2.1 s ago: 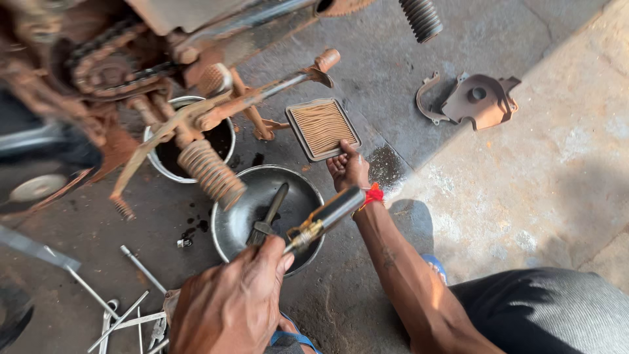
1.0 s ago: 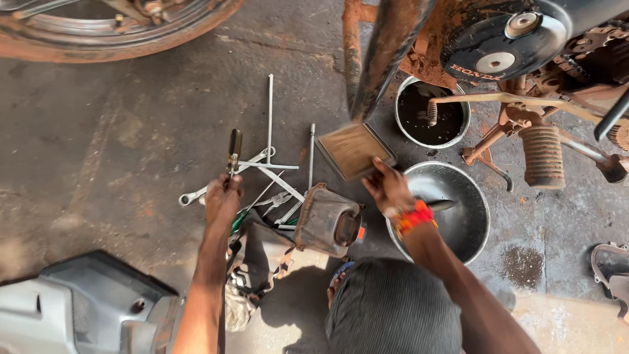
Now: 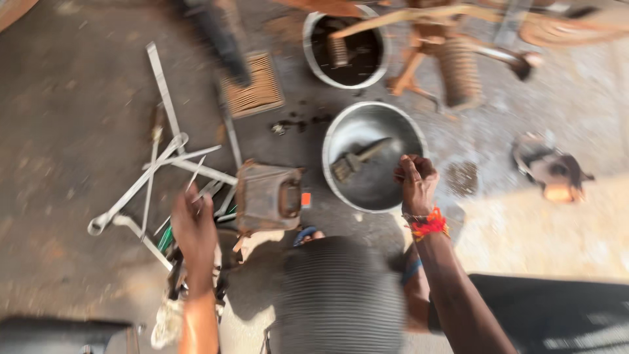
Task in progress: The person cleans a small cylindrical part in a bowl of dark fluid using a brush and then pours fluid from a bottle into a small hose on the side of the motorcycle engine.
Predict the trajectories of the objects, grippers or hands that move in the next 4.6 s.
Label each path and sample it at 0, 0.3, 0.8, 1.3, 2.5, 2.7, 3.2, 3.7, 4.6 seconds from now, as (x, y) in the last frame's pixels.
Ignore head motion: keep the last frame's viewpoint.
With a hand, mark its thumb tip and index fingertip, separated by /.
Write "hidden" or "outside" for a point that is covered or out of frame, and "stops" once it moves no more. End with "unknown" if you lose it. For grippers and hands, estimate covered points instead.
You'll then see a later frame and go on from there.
dusty plastic cover with orange stickers: (270, 197) (270, 197) (270, 197) (290, 190) (74, 175) stops
wide steel bowl: (374, 156) (374, 156) (393, 165) (405, 180) (405, 180) (405, 180) (400, 169) (364, 167) (346, 174)
left hand: (207, 200)/(195, 191) (231, 230)/(219, 215) (326, 286)/(305, 252) (377, 311)/(369, 280) (387, 319)/(377, 287) (409, 278)/(396, 251) (516, 215)/(498, 189) (510, 133)/(500, 111) (427, 86)/(424, 63)
right hand: (404, 158)/(402, 161) (406, 171)/(424, 175) (388, 195)/(385, 199) (310, 217)/(331, 211) (306, 170)/(305, 172) (381, 171)/(378, 177) (393, 185)/(387, 205) (360, 200)/(352, 193) (375, 200)/(376, 200)

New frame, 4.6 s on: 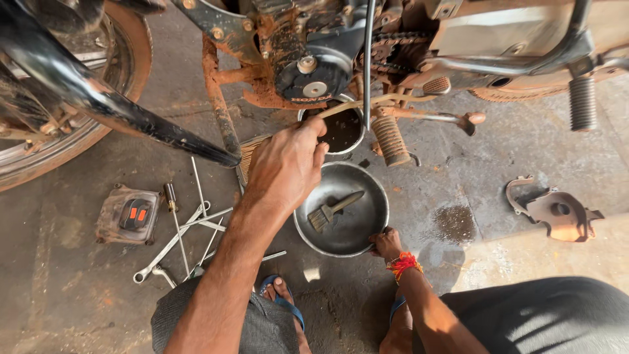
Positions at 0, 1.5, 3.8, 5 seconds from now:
thin dark rubber hose: (368, 49) (367, 3) (359, 23) (369, 23)
left hand: (324, 144)/(321, 129) (365, 117)/(359, 116) (54, 190)/outside (374, 106)/(369, 104)
right hand: (369, 233)/(372, 233) (391, 97)/(385, 93) (377, 116)/(369, 103) (372, 124)/(362, 128)

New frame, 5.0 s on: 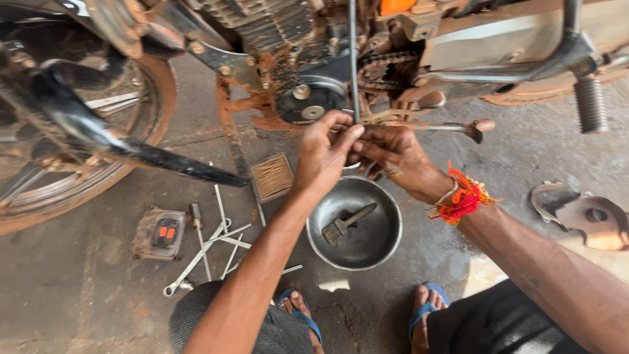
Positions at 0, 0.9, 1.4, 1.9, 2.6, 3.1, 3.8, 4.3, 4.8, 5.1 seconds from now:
thin dark rubber hose: (354, 54) (367, 55) (357, 68) (352, 66) (344, 35) (335, 34) (351, 69) (361, 71) (361, 73) (357, 76)
left hand: (361, 129)/(357, 127) (368, 131)/(361, 129) (365, 127)/(359, 129) (360, 124)/(357, 128) outside outside (357, 102)/(342, 99) (366, 101)/(357, 107) (359, 101)/(351, 109) (354, 101)/(348, 108)
right hand: (360, 145)/(353, 149) (369, 161)/(365, 164) (373, 154)/(360, 152) (371, 128)/(353, 148) (355, 129)/(350, 136) (349, 126)/(344, 136) (357, 131)/(353, 141) (350, 178)/(343, 179) (339, 172)/(339, 183) (359, 176)/(357, 183)

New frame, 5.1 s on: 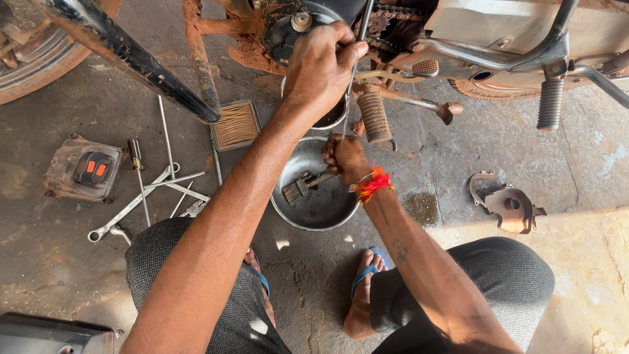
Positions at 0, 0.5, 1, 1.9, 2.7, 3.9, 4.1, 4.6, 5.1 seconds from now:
thin dark rubber hose: (365, 22) (371, 0) outside (391, 17) (371, 56) (357, 2) (363, 6) (371, 1) (365, 8)
left hand: (366, 44)/(355, 52) (362, 47)/(352, 45) (372, 55)/(372, 62) (385, 60)/(387, 77) (377, 63)/(369, 76) (339, 91)/(340, 105) (340, 76)/(345, 89) (371, 127)/(369, 124) (358, 108)/(349, 142)
right hand: (333, 138)/(330, 145) (340, 104)/(335, 109) (326, 111)/(330, 91) (330, 96)/(335, 106) (382, 96)/(374, 92) (335, 81)/(345, 79) (339, 85)/(348, 83) (360, 83)/(367, 79) (358, 81)/(364, 78)

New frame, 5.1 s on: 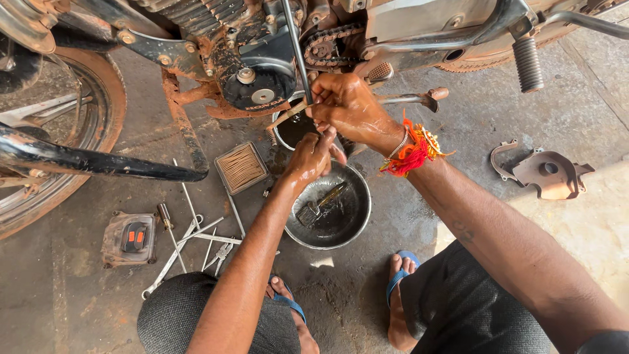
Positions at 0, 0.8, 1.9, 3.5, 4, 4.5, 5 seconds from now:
thin dark rubber hose: (296, 49) (295, 76) (290, 1) (313, 92) (330, 139) (310, 107) (310, 107)
left hand: (333, 129)/(336, 162) (336, 130)/(341, 146) outside (263, 57)/(280, 70) (273, 190)/(263, 183) (288, 214)/(282, 213) (251, 172)/(251, 177)
right hand: (312, 112)/(316, 108) (300, 120)/(305, 116) (308, 116)/(316, 119) (325, 102)/(321, 90) (332, 130)/(337, 128) (349, 206)/(350, 210) (352, 203)/(351, 207)

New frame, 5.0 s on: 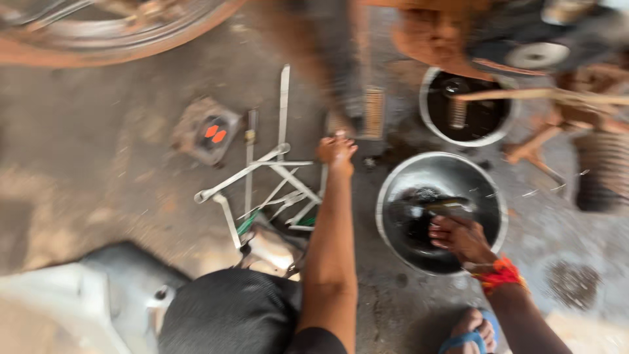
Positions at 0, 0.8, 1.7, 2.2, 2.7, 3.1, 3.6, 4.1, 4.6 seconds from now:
rectangular pleated air filter: (360, 114) (202, 194) stops
flat paint brush: (437, 205) (452, 198) (496, 209) (498, 209) (471, 199) (476, 200) (483, 202) (490, 204) (491, 207)
small cylindrical metal part: (371, 161) (371, 161) (376, 171) (416, 198) (414, 204) (413, 204) (412, 203) (411, 203) (417, 201)
left hand: (342, 130)/(337, 135) (243, 189)/(255, 186) (359, 158)/(357, 162) (403, 190)/(407, 194) (400, 196)/(409, 198) (390, 190)/(394, 190) (388, 183)/(395, 182) (397, 194)/(398, 193) (402, 199)/(407, 193)
right hand: (441, 217)/(436, 221) (442, 198)/(441, 201) (465, 191)/(461, 190) (462, 200)/(467, 197) (446, 202)/(448, 200) (456, 201)/(449, 197) (438, 209)/(437, 226) (457, 200)/(457, 201) (451, 205)/(452, 207)

